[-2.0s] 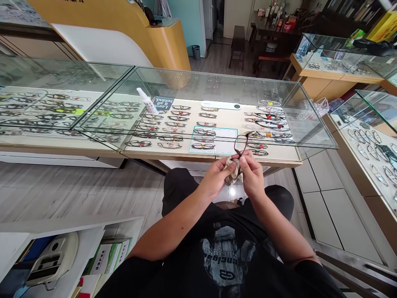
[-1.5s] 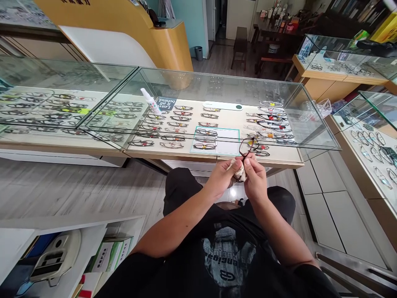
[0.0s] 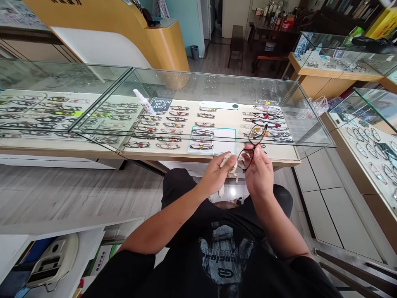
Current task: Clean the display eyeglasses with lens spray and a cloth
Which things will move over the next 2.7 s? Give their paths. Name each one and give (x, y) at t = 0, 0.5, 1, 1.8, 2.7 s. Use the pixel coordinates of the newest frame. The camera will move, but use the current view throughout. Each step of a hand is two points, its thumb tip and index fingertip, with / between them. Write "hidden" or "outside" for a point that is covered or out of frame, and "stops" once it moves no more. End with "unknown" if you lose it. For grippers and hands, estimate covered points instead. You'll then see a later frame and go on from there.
dark red-framed eyeglasses: (253, 147) (257, 141) (251, 146) (233, 127) hidden
cream cleaning cloth: (229, 166) (184, 117) (182, 128) stops
left hand: (238, 154)/(231, 170) (178, 86)/(181, 94) (193, 104)/(178, 91) (212, 136)/(211, 111) unknown
right hand: (257, 149)/(246, 149) (268, 141)/(253, 149) (257, 172)/(246, 155) (252, 155)/(247, 119) unknown

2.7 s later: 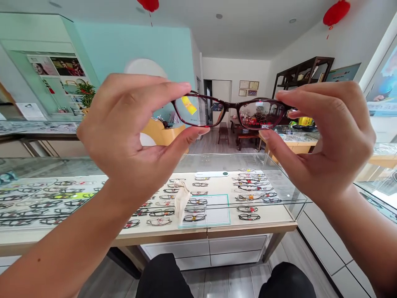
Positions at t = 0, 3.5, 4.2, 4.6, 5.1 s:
dark red-framed eyeglasses: (231, 111) (222, 227) (223, 228) (222, 227) (222, 231)
left hand: (212, 141)/(187, 87) (210, 237)/(207, 221) (210, 237)/(208, 221) (210, 237)/(208, 222) (213, 244)/(208, 226)

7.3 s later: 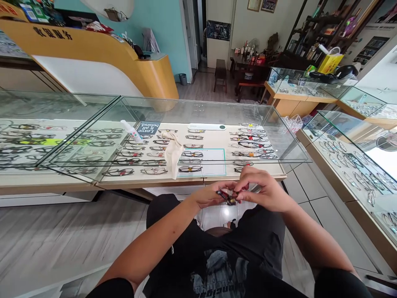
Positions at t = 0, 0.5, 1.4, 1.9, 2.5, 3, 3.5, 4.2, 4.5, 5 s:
dark red-framed eyeglasses: (228, 196) (254, 108) (244, 119) (246, 119) (245, 118) (247, 124) stops
clear-framed eyeglasses: (250, 126) (250, 126) (250, 126) (250, 126) (250, 126) (238, 128) (213, 183) (210, 190) (213, 189) (221, 192)
left hand: (230, 194)/(238, 193) (207, 152)/(199, 159) (206, 154)/(200, 162) (206, 153)/(201, 161) (206, 152)/(202, 161) (208, 148)/(204, 158) (213, 184)/(213, 188) (212, 193)/(209, 195) (214, 194)/(211, 194) (207, 189)/(207, 190)
right hand: (237, 198)/(236, 193) (260, 110)/(260, 109) (249, 120)/(248, 120) (251, 123)/(250, 123) (252, 124)/(250, 123) (243, 126)/(241, 127) (221, 181)/(214, 181) (211, 193)/(213, 194) (215, 193)/(217, 194) (224, 194)/(226, 196)

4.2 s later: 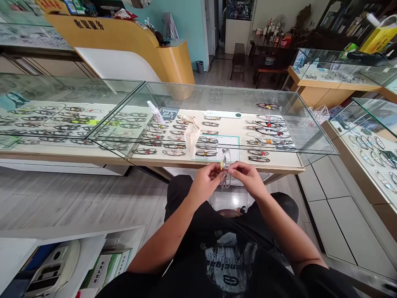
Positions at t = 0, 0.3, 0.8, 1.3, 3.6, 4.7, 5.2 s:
clear-framed eyeglasses: (225, 169) (228, 169) (236, 173) (240, 175) (252, 172) (236, 175) (243, 168)
white lens spray bottle: (156, 113) (156, 113) (156, 113) (156, 113) hidden (224, 164) (227, 177)
left hand: (228, 172)/(224, 174) (229, 173)/(226, 174) (222, 168)/(222, 171) (215, 165)/(218, 161) unknown
right hand: (227, 171)/(228, 173) (231, 172)/(232, 174) (239, 174)/(240, 177) (243, 174)/(244, 178) (256, 172)/(258, 173) (238, 175)/(240, 178) (244, 167)/(246, 171)

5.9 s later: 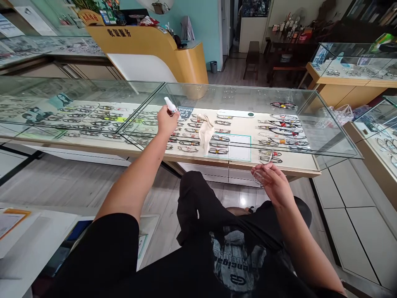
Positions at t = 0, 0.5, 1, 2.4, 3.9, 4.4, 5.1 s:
cream cleaning cloth: (206, 133) (206, 133) (206, 133) hidden (241, 163) stops
clear-framed eyeglasses: (262, 172) (263, 172) (262, 172) (260, 169) (255, 168) (252, 171) (248, 172)
white lens spray bottle: (171, 107) (174, 111) stops
right hand: (265, 166)/(266, 170) (267, 168)/(269, 172) (266, 167)/(267, 171) (262, 169)/(263, 172) (256, 165)/(257, 170) (252, 172)/(253, 175) (249, 172)/(248, 176)

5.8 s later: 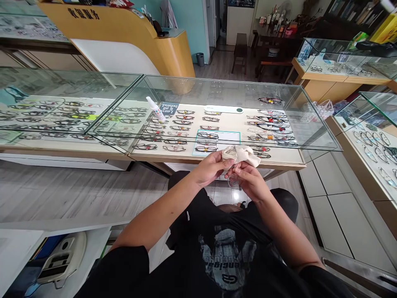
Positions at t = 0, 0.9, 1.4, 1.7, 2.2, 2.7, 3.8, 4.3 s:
left hand: (237, 161)/(235, 162) (241, 162)/(235, 160) (240, 165)/(237, 159) (238, 156)/(234, 161) (238, 161)/(235, 159) (238, 162)/(235, 157) (236, 155)/(232, 148) (240, 165)/(237, 164)
right hand: (235, 168)/(235, 173) (234, 169)/(231, 167) (240, 169)/(237, 171) (234, 172)/(230, 169) (234, 171)/(231, 171) (234, 171)/(231, 171) (236, 172)/(233, 173) (236, 173)/(230, 166)

